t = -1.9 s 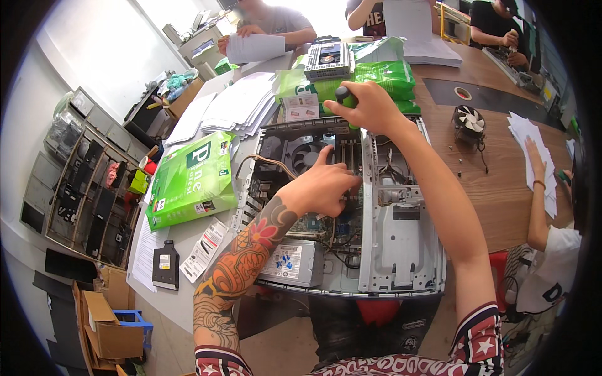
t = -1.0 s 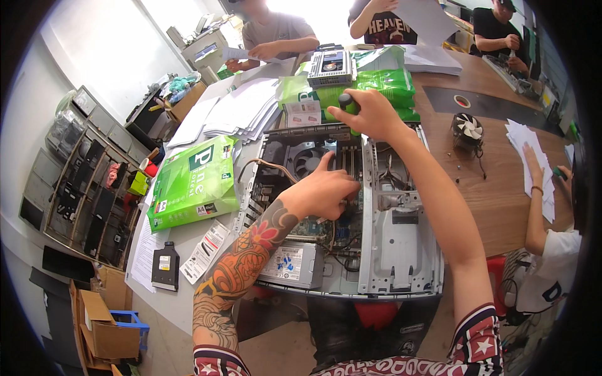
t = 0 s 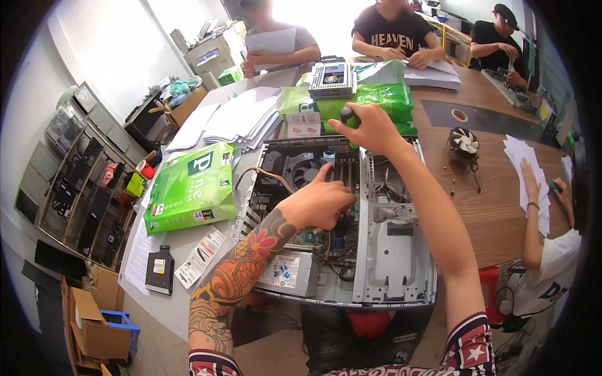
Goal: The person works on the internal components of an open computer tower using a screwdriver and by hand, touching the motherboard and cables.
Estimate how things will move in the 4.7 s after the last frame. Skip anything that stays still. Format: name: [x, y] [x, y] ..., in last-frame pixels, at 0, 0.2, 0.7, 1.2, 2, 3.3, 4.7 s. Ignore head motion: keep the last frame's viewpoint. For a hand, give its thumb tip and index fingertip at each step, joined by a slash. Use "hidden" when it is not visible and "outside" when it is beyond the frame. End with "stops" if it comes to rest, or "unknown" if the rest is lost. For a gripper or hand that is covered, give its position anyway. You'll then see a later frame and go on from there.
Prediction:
green and black screwdriver: [353, 123] [353, 121] [361, 123] [366, 121] [360, 125] [353, 124] [344, 131]
left hand: [331, 216]/[338, 211] [336, 217]/[343, 210] [341, 214]/[348, 211] [345, 214]/[352, 209] [351, 219]/[349, 208] [350, 217]/[339, 211] [336, 215]/[345, 211]
right hand: [331, 123]/[348, 120] [332, 123]/[350, 122] [342, 120]/[359, 121] [347, 115]/[367, 120] [338, 123]/[357, 123] [332, 124]/[349, 124] [324, 133]/[344, 124]

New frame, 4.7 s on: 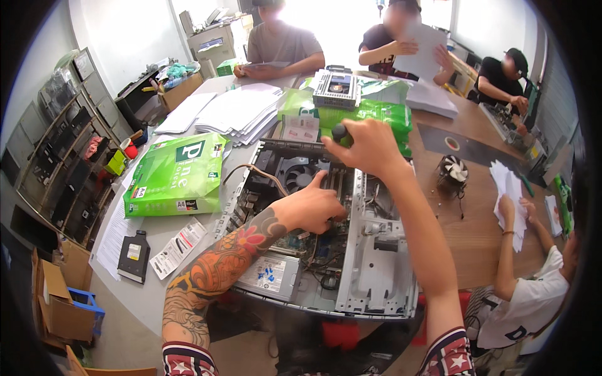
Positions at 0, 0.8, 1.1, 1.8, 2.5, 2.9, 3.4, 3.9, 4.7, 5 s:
green and black screwdriver: [345, 142] [335, 155] [343, 147] [342, 147] [344, 145] [344, 144] [345, 142] [347, 145] [361, 120] [368, 146]
right hand: [326, 140]/[346, 135] [309, 145]/[332, 146] [321, 137]/[343, 138] [321, 139]/[342, 139] [323, 139]/[346, 139] [324, 137]/[346, 138] [324, 136]/[346, 138] [326, 135]/[348, 140] [381, 106]/[376, 92] [378, 94]/[367, 104]

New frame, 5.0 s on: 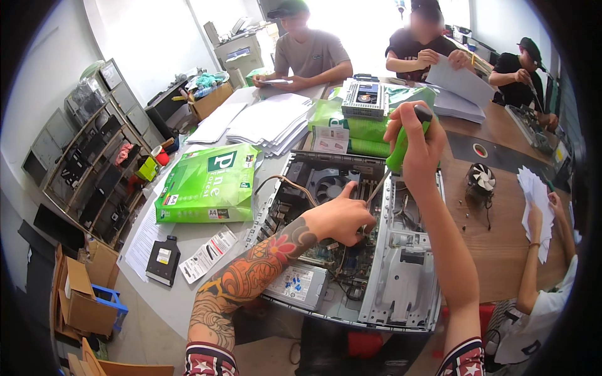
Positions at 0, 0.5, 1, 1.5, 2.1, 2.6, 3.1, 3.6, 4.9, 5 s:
green and black screwdriver: [395, 158] [389, 142] [387, 145] [390, 142] [384, 148] [378, 150] [384, 147] [383, 148] [378, 149] [378, 150]
right hand: [404, 106]/[394, 115] [371, 127]/[383, 131] [364, 135]/[379, 136] [368, 131]/[381, 133] [362, 137]/[377, 136] [354, 144]/[370, 134] [359, 139]/[375, 137] [359, 139]/[374, 137] stops

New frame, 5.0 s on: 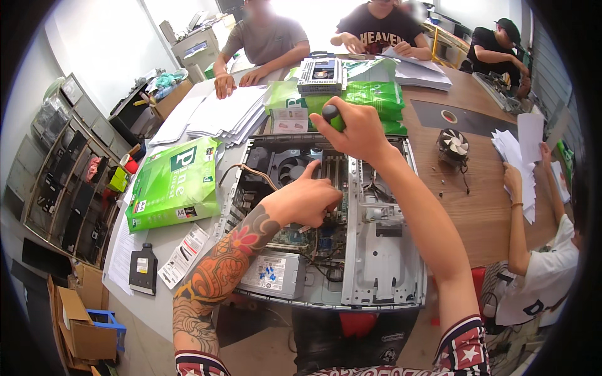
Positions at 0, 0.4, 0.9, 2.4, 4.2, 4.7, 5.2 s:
green and black screwdriver: [337, 124] [336, 124] [335, 124] [327, 132] [340, 115] stops
left hand: [315, 212]/[324, 211] [325, 215]/[334, 209] [323, 213]/[329, 210] [328, 215]/[333, 211] [324, 213]/[328, 209] [328, 215]/[333, 210] [331, 216]/[334, 209]
right hand: [312, 120]/[327, 112] [312, 120]/[329, 116] [312, 120]/[328, 116] [303, 129]/[320, 121] [313, 116]/[336, 110] [312, 122]/[335, 117] [314, 118]/[338, 115]

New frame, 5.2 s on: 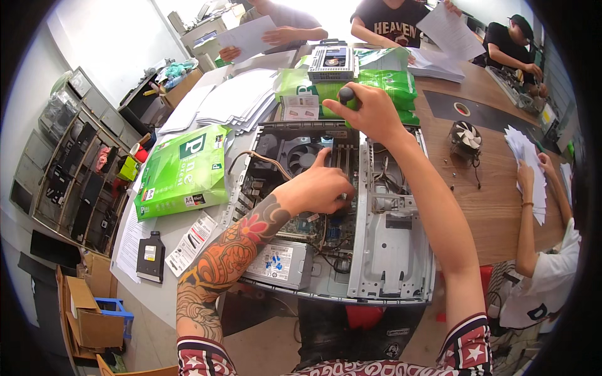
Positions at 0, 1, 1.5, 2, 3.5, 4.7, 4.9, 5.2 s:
left hand: [341, 205]/[344, 198] [327, 201]/[339, 200] [332, 201]/[342, 199] [332, 202]/[342, 197] [326, 200]/[334, 198] [324, 203]/[336, 199] [326, 200]/[337, 199] [331, 205]/[338, 200]

